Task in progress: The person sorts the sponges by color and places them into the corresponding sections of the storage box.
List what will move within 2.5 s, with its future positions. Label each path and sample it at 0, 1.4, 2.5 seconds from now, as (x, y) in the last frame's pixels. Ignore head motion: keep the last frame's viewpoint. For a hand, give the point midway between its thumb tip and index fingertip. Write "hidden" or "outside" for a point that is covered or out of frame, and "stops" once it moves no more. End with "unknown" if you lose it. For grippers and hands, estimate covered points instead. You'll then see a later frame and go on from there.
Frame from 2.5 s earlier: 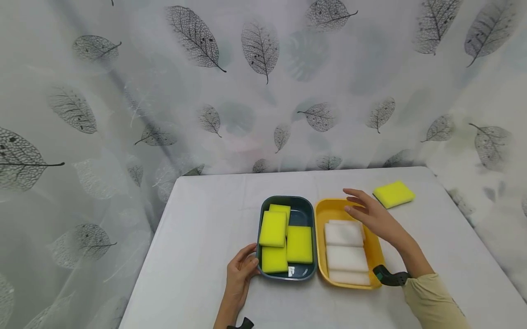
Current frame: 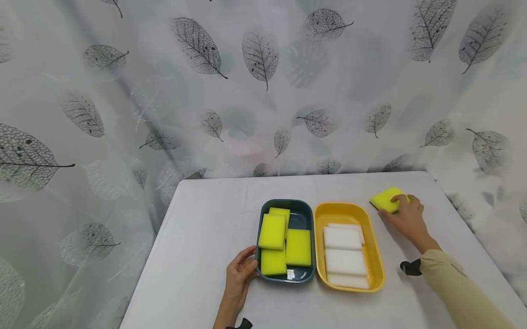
yellow sponge: (389, 200) (347, 185) (298, 217)
right hand: (391, 207) (352, 197) (306, 226)

